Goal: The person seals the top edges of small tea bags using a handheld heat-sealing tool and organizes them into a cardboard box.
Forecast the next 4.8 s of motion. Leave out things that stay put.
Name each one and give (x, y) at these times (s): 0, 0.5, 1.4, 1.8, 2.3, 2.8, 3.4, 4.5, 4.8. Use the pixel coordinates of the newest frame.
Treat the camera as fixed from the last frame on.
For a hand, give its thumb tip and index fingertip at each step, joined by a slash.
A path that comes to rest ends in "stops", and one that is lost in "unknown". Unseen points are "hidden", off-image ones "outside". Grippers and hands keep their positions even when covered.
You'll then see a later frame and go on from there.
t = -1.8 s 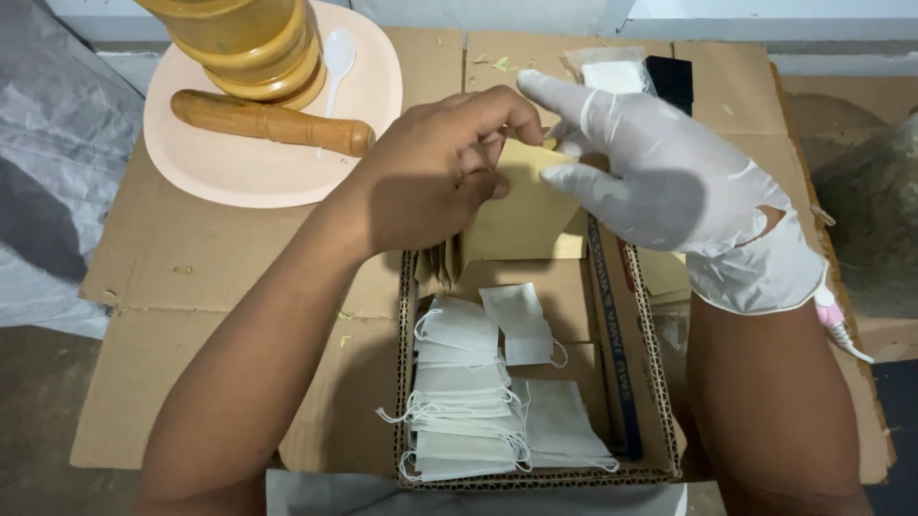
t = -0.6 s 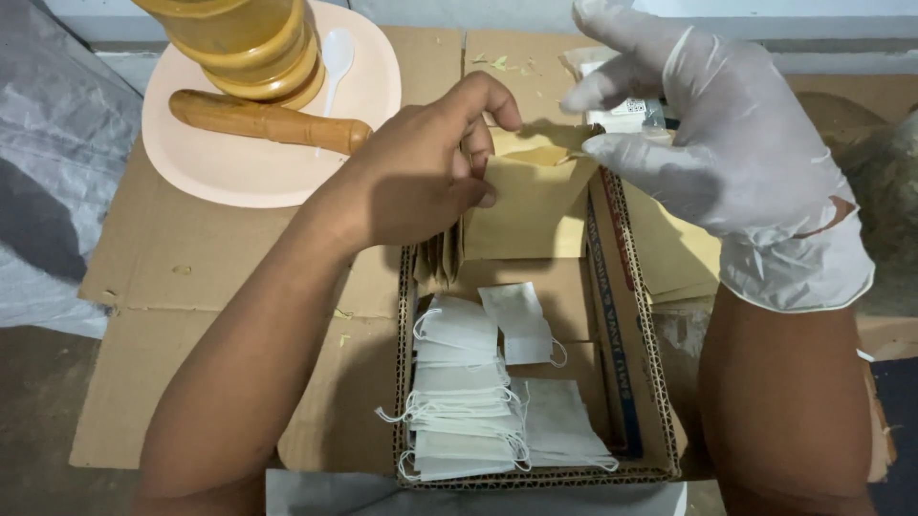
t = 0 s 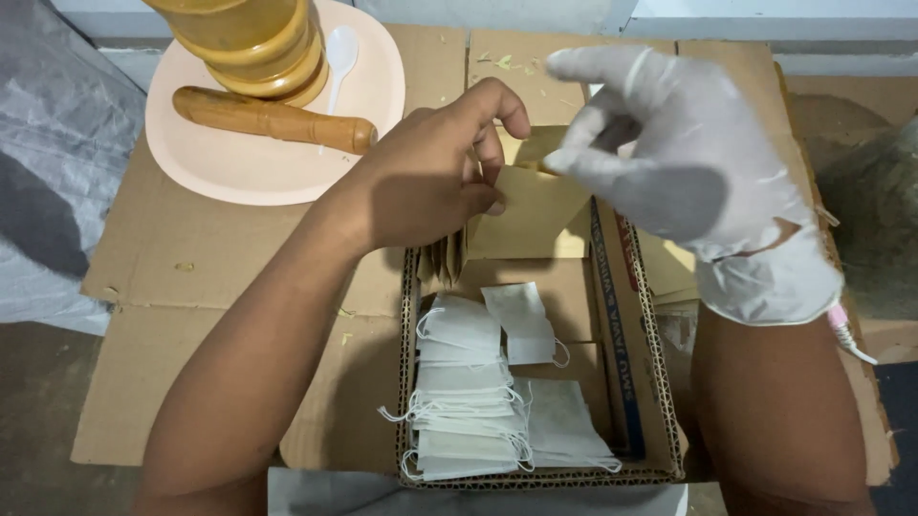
brown kraft paper pouch: (534, 201) (531, 198) (533, 201) (554, 206) (533, 197) (535, 179) (538, 158) (539, 153) (543, 150)
left hand: (495, 205)/(517, 144) (493, 198)/(508, 133) (493, 198)/(503, 143) (499, 219)/(514, 158) (503, 230)/(499, 183) (499, 200)/(505, 165) (504, 179)/(492, 133) (501, 158)/(480, 92) (506, 221)/(557, 94)
right hand: (561, 155)/(548, 70) (589, 133)/(566, 53) (563, 179)/(555, 38) (585, 178)/(549, 127) (559, 196)/(576, 188) (540, 201)/(537, 142) (582, 154)/(570, 120) (561, 159)/(577, 75) (569, 190)/(574, 87)

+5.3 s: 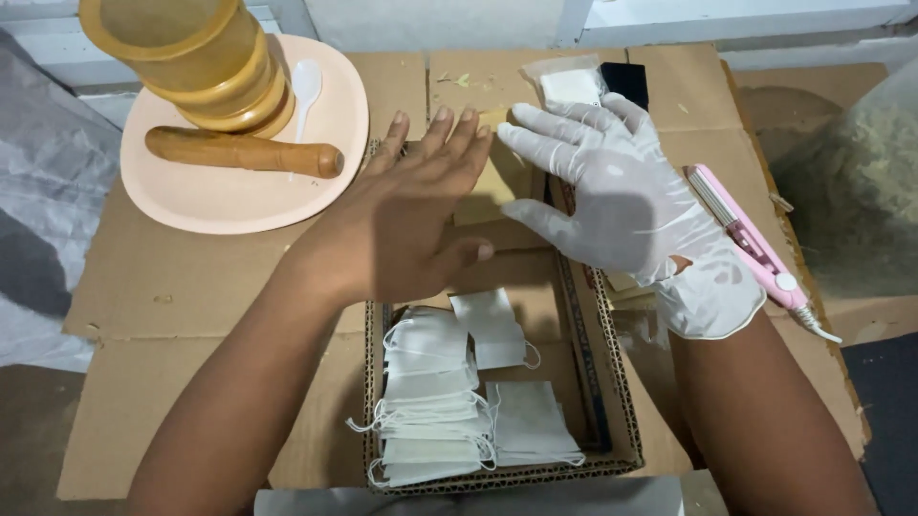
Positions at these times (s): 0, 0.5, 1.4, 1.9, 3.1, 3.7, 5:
pink handheld heat sealer: (743, 241) (752, 242) (763, 243) (853, 211) (530, 108) (522, 108) (519, 110)
left hand: (489, 248)/(488, 131) (586, 188)/(637, 134) (703, 258)/(736, 207) (742, 203)/(784, 174) (479, 165)/(447, 149) (480, 166)/(453, 168) (482, 180)/(465, 130)
right hand: (508, 211)/(504, 127) (614, 203)/(620, 144) (724, 272)/(740, 240) (809, 249)/(818, 186) (534, 131)/(526, 112) (539, 133)/(535, 89) (533, 126)/(528, 106)

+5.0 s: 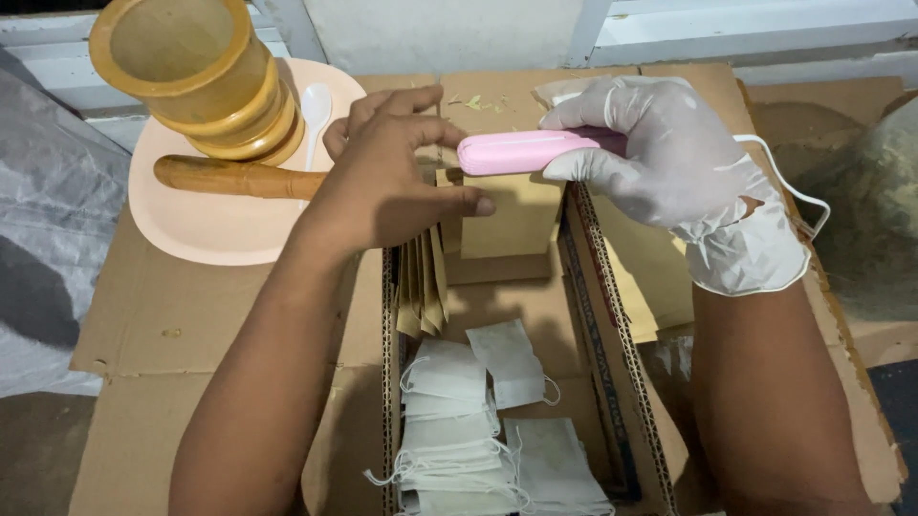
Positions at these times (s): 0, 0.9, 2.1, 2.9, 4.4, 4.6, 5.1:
brown kraft paper pouch: (511, 209) (512, 218) (524, 213) (510, 215) (507, 248) (512, 236) (524, 224)
pink handheld heat sealer: (539, 152) (534, 157) (562, 150) (531, 159) (529, 187) (534, 173) (533, 180)
left hand: (496, 213)/(477, 160) (518, 194)/(498, 169) (492, 134)/(491, 154) (483, 132)/(448, 168) (475, 166)/(443, 203) (497, 170)/(468, 179) (507, 209)/(498, 182)
right hand: (550, 160)/(543, 138) (537, 175)/(561, 110) (549, 167)/(580, 106) (518, 177)/(554, 145) (512, 213)/(570, 188) (556, 189)/(561, 167) (530, 190)/(577, 191)

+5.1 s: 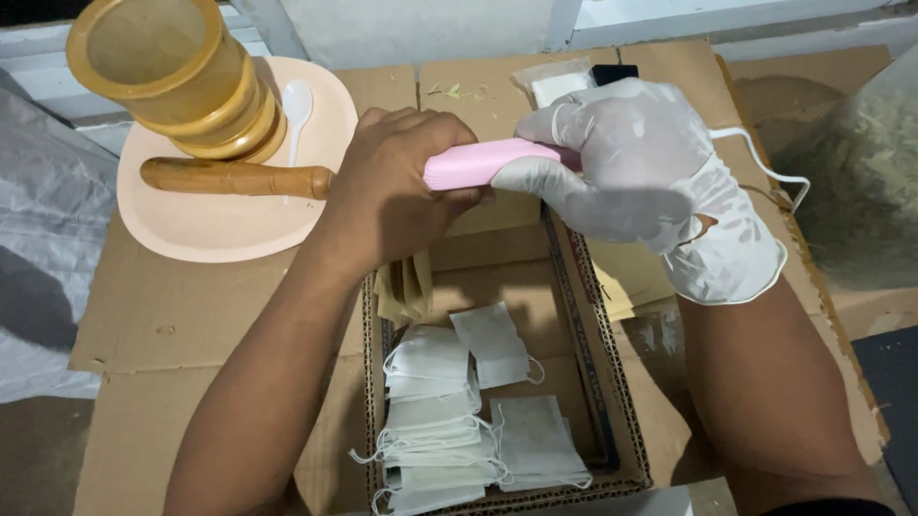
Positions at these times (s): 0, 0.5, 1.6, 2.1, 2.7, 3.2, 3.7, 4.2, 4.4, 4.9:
brown kraft paper pouch: (499, 206) (504, 205) (505, 208) (504, 209) (505, 208) (498, 220) (499, 202) (494, 196) stops
pink handheld heat sealer: (502, 162) (502, 167) (505, 172) (503, 174) (505, 174) (505, 184) (510, 167) (511, 157) (515, 135) (527, 118)
left hand: (483, 193)/(472, 167) (501, 197)/(482, 175) (486, 191)/(478, 183) (476, 187)/(472, 189) (490, 189)/(479, 186) (479, 232)/(480, 171) (463, 209)/(464, 169) (458, 209)/(459, 147) (472, 208)/(460, 98) (507, 188)/(471, 63)
right hand: (497, 171)/(548, 171) (484, 168)/(572, 189) (472, 179)/(589, 193) (469, 183)/(586, 193) (467, 184)/(592, 188) (491, 182)/(570, 207) (504, 178)/(522, 171) (503, 176)/(540, 166) (513, 156)/(518, 100) (524, 146)/(523, 85)

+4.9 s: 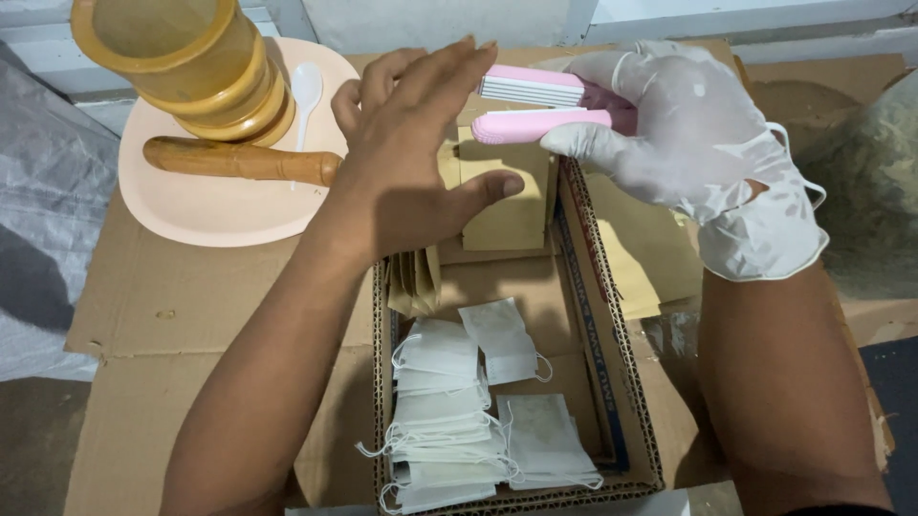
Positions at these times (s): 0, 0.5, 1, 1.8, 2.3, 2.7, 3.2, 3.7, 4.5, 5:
brown kraft paper pouch: (505, 198) (505, 198) (505, 198) (505, 198) (505, 198) (505, 198) (505, 198) (505, 198) (498, 190) (508, 176)
pink handheld heat sealer: (551, 109) (556, 126) (646, 155) (863, 228) (827, 244) (791, 282) stops
left hand: (527, 181)/(494, 49) (512, 195)/(491, 74) (551, 200)/(553, 61) (838, 324)/(820, 210) (807, 320)/(793, 210) (797, 327)/(806, 207) (799, 331)/(809, 218) (502, 172)/(504, 118) (460, 199)/(456, 114) (487, 198)/(474, 108)
right hand: (546, 138)/(546, 75) (557, 181)/(568, 51) (619, 208)/(628, 90) (782, 260)/(818, 227) (753, 260)/(804, 266) (766, 242)/(790, 198) (787, 234)/(795, 211) (629, 192)/(609, 165) (500, 188)/(483, 114) (521, 152)/(514, 115)

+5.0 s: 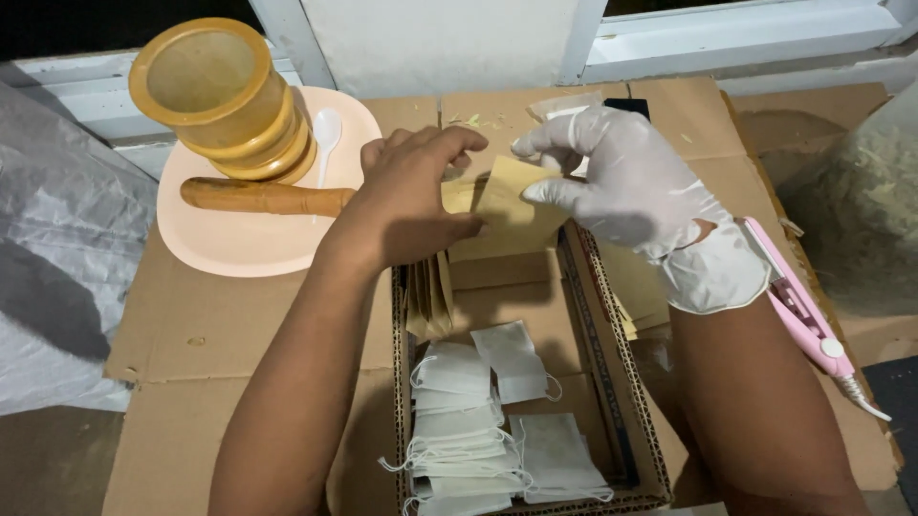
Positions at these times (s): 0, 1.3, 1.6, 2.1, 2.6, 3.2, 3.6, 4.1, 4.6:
brown kraft paper pouch: (516, 208) (507, 233) (507, 228) (504, 226) stops
left hand: (498, 228)/(484, 148) (470, 226)/(488, 199) (462, 223)/(473, 205) (462, 221)/(473, 195) (457, 222)/(470, 200) (460, 223)/(472, 182) (466, 254)/(467, 174) (465, 237)/(469, 164) (476, 242)/(484, 185)
right hand: (528, 186)/(521, 154) (527, 216)/(515, 202) (533, 215)/(532, 208) (532, 221)/(534, 199) (534, 222)/(537, 203) (525, 223)/(525, 181) (515, 239)/(514, 181) (517, 239)/(518, 174) (514, 243)/(506, 191)

